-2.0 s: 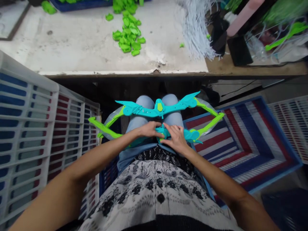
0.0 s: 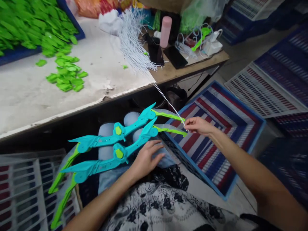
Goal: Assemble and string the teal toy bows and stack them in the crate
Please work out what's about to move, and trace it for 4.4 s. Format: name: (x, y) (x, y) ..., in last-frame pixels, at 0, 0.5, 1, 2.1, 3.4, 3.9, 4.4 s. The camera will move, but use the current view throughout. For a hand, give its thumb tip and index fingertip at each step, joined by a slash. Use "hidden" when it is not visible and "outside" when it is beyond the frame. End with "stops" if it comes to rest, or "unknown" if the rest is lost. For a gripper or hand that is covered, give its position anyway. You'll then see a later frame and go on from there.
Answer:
teal toy bow with green limbs: (120, 154) (120, 154) (120, 154) (121, 153) (120, 156) (130, 170) (123, 174)
white bow string: (169, 104) (169, 107) (168, 111) (163, 111) (146, 169) stops
white bow string: (170, 103) (171, 105) (169, 110) (167, 108) (155, 145) (166, 147) (168, 149)
left hand: (164, 152)/(166, 145) (186, 137)/(182, 139) (182, 144)/(183, 145) (185, 140)/(184, 143) (109, 178)/(110, 172) (138, 164)/(139, 158) (170, 133)/(174, 134)
right hand: (183, 128)/(185, 127) (182, 134)/(182, 134) (184, 139)/(185, 139) (188, 134)/(187, 135) (189, 138)/(188, 138) (190, 128)/(190, 127) (188, 130)/(187, 131)

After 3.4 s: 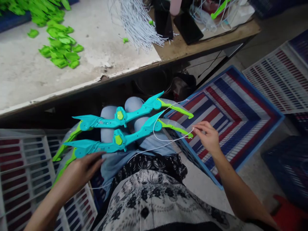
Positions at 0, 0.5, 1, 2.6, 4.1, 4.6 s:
teal toy bow with green limbs: (119, 140) (129, 153) (122, 156) stops
teal toy bow with green limbs: (120, 116) (120, 116) (120, 116) (122, 114) (127, 118) (127, 117)
white bow string: (155, 132) (167, 135) (168, 136) (115, 119) (97, 129) (97, 128)
left hand: (108, 159)/(110, 153) (137, 149)/(139, 143) (172, 121)/(176, 122) (17, 119)/(19, 126) (11, 121)/(24, 120) (11, 114)/(13, 111)
right hand: (193, 128)/(191, 127) (195, 117)/(195, 116) (192, 118)/(192, 119) (190, 115)/(197, 102) (113, 120)/(107, 117) (114, 120)/(108, 116)

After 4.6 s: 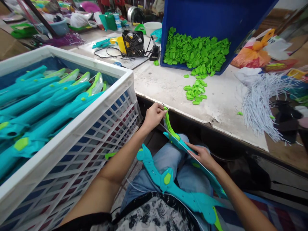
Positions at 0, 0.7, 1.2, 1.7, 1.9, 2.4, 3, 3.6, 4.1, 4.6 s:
teal toy bow with green limbs: (167, 180) (167, 180) (167, 180) (167, 180) (167, 180) (167, 180) (167, 180) (169, 180) (172, 190) (183, 206)
teal toy bow with green limbs: (196, 157) (195, 160) (199, 166) (201, 168) (203, 170) (206, 172) (203, 171) stops
white bow string: (135, 188) (135, 188) (135, 188) (135, 188) (135, 188) hidden hidden hidden (150, 192) (155, 205)
white bow string: (193, 156) (189, 161) (193, 161) (219, 181) (223, 185) (226, 185) (223, 190) (181, 173) (151, 144) (151, 144)
left hand: (166, 110)/(165, 109) (161, 117)/(159, 116) (159, 120)/(162, 122) (158, 114)/(156, 115) (160, 117)/(158, 118) (157, 118)/(158, 118) (162, 122)/(161, 123) (129, 148)/(130, 146) (128, 169)/(131, 166) (132, 142)/(133, 143)
right hand: (188, 151)/(184, 142) (161, 116)/(162, 118) (176, 98)/(176, 102) (160, 116)/(159, 117) (160, 116)/(157, 115) (158, 118)/(155, 116) (164, 121)/(162, 123) (157, 136)/(154, 137) (131, 154)/(129, 145) (146, 156)/(144, 147)

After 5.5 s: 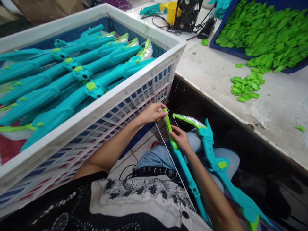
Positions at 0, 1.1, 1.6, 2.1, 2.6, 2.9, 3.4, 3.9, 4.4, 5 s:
teal toy bow with green limbs: (193, 186) (186, 166) (202, 178) (206, 182) (201, 186) (198, 187) (202, 184) (193, 182) (190, 188) (261, 202)
white bow string: (176, 168) (189, 163) (199, 172) (200, 174) (185, 168) (177, 167) (193, 223) stops
left hand: (169, 113)/(169, 110) (169, 103)/(169, 105) (177, 99)/(174, 102) (177, 99)/(175, 101) (178, 107)/(174, 108) (173, 112)/(173, 114) (153, 118)/(155, 115) (185, 153)/(185, 144) (176, 158)/(187, 154) (223, 156)/(227, 142)
right hand: (170, 131)/(169, 124) (167, 110)/(167, 112) (180, 98)/(176, 101) (178, 100)/(174, 98) (179, 104)/(176, 107) (176, 111)/(173, 114) (195, 138)/(192, 137) (208, 210)/(214, 198) outside/(219, 222) outside

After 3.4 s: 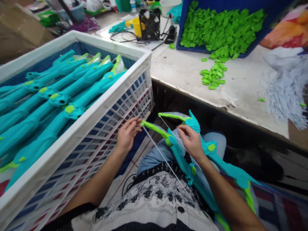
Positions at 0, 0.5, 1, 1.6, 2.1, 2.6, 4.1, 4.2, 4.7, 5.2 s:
teal toy bow with green limbs: (192, 171) (194, 173) (194, 182) (248, 176) (262, 161) (261, 76) hidden hidden hidden hidden
teal toy bow with green limbs: (211, 148) (211, 148) (211, 148) (211, 148) (211, 148) (211, 148) (207, 148) (212, 149) (204, 150) (235, 133)
left hand: (137, 124)/(139, 120) (176, 147)/(175, 140) (169, 155)/(179, 148) (196, 140)/(198, 128) (194, 128)/(203, 108) (216, 49)/(236, 55) (169, 125)/(172, 118) (194, 135)/(202, 123) (189, 135)/(189, 126) (188, 104)/(186, 105)
right hand: (178, 132)/(177, 131) (210, 195)/(214, 182) (224, 218)/(221, 202) outside outside (304, 138)/outside (224, 158)/(226, 151) (227, 168)/(225, 163) (226, 166)/(236, 168) (263, 160)/(281, 168)

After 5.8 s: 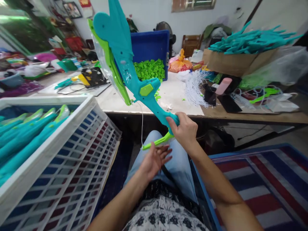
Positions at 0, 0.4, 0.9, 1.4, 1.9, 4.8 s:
teal toy bow with green limbs: (147, 90) (85, 126) hidden hidden hidden hidden
left hand: (155, 142)/(166, 147) (99, 134)/(91, 132) unknown
right hand: (168, 118)/(174, 117) (128, 155)/(126, 138) (129, 149)/(126, 138) (183, 105)/(180, 104) (197, 93)/(196, 92) (107, 181)/(114, 177)

